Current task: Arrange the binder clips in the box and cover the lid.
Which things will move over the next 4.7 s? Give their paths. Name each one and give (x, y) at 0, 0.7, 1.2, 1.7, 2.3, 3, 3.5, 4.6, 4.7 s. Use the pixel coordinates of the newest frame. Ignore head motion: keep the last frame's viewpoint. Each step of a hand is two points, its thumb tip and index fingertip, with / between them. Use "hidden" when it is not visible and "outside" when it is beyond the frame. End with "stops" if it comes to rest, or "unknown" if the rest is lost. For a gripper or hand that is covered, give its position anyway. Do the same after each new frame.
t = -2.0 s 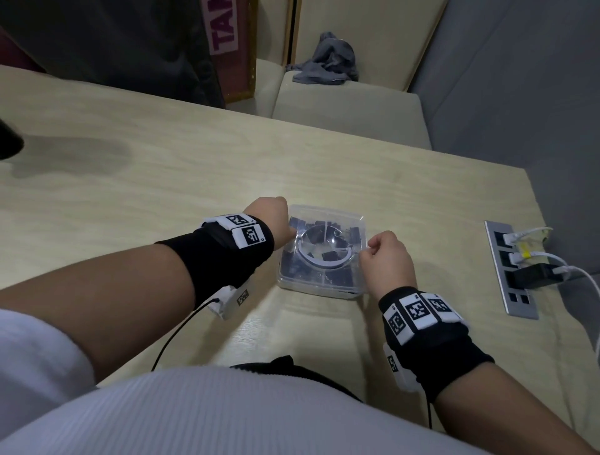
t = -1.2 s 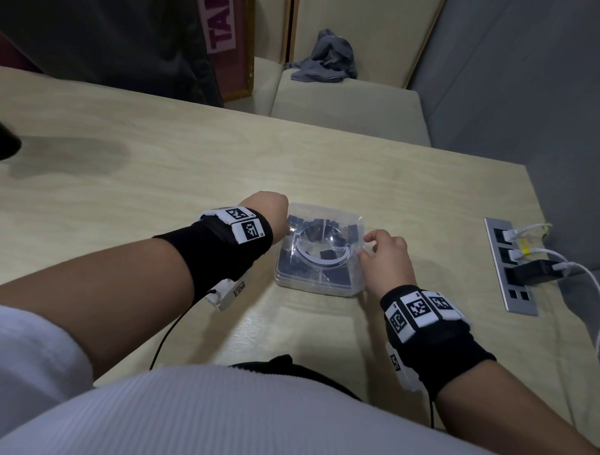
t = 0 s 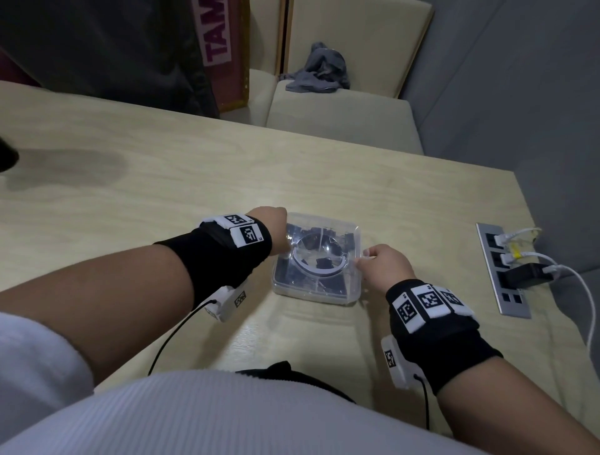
clear plastic lid with round dome: (320, 254) (319, 259) (319, 259) (321, 259) (316, 254) (316, 254) (322, 235) (323, 249) (321, 250)
left hand: (287, 245)/(279, 227) (291, 262)/(281, 232) (292, 260)/(292, 228) (291, 271)/(291, 231) (287, 273)/(282, 232) (298, 308)/(323, 239) (299, 265)/(317, 230) (299, 292)/(313, 259) (303, 294)/(316, 260)
right hand: (357, 258)/(364, 253) (357, 279)/(362, 255) (354, 283)/(355, 286) (360, 303)/(353, 287) (358, 286)/(358, 267) (362, 262)/(362, 252) (352, 278)/(346, 267) (378, 262)/(376, 258) (366, 257)/(369, 249)

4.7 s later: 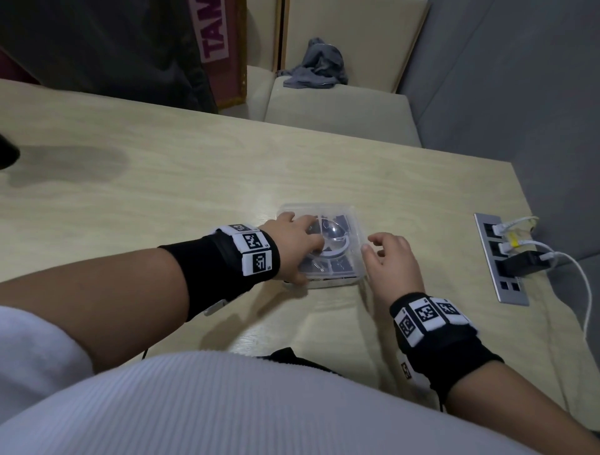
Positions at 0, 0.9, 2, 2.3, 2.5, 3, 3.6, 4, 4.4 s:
clear plastic lid with round dome: (322, 240) (323, 243) (290, 201) (288, 193) (289, 190) (295, 194) (322, 241) (319, 243) (317, 240)
black binder clip: hidden hidden (308, 253) (311, 252) (306, 247) (320, 251) hidden hidden hidden
left hand: (304, 284)/(316, 250) (295, 245)/(289, 224) (248, 192)/(250, 176) (243, 186)/(243, 169) (245, 186)/(244, 170) (251, 189)/(250, 174) (281, 233)/(283, 218) (279, 230)/(275, 219) (276, 239)/(277, 222)
right hand: (366, 246)/(368, 239) (366, 245)/(367, 237) (321, 254)/(322, 259) (316, 260)/(318, 262) (322, 247)/(320, 251) (324, 246)/(321, 246) (367, 227)/(367, 225) (358, 238)/(358, 225) (357, 239)/(352, 223)

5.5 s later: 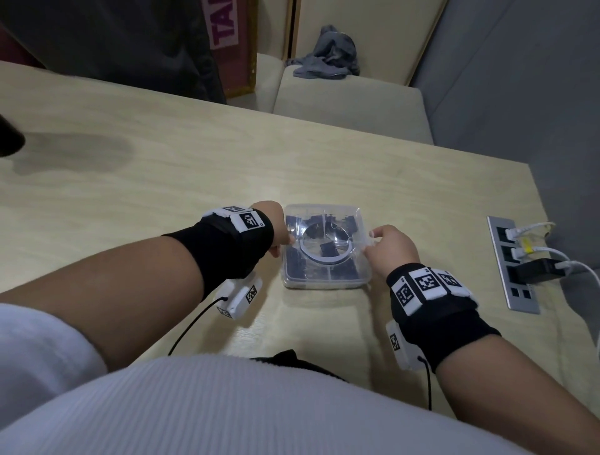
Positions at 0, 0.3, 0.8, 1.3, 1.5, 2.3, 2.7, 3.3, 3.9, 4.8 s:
left hand: (292, 235)/(280, 249) (296, 230)/(287, 233) (296, 239)/(287, 217) (292, 242)/(284, 226) (294, 242)/(286, 223) (296, 225)/(291, 202) (290, 230)/(289, 206) (289, 229)/(280, 217) (283, 224)/(277, 224) (292, 222)/(281, 227)
right hand: (372, 248)/(373, 233) (370, 248)/(378, 235) (369, 249)/(371, 228) (369, 247)/(367, 226) (368, 247)/(377, 233) (367, 266)/(363, 272) (367, 267)/(363, 272) (367, 252)/(360, 231) (358, 242)/(363, 261) (366, 238)/(368, 223)

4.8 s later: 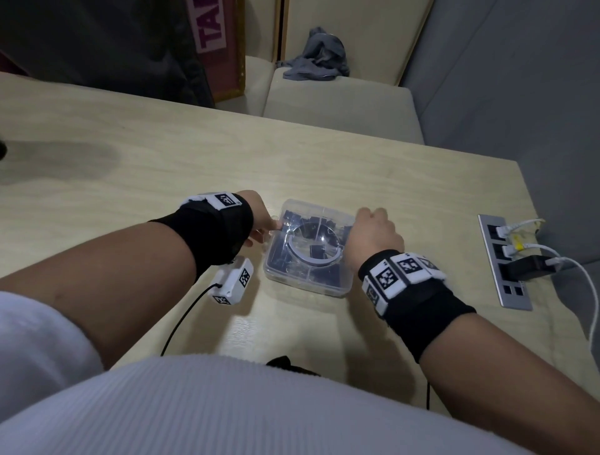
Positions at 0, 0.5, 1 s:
right hand: (357, 240)/(359, 225) (283, 259)/(289, 216) (283, 261)/(287, 220)

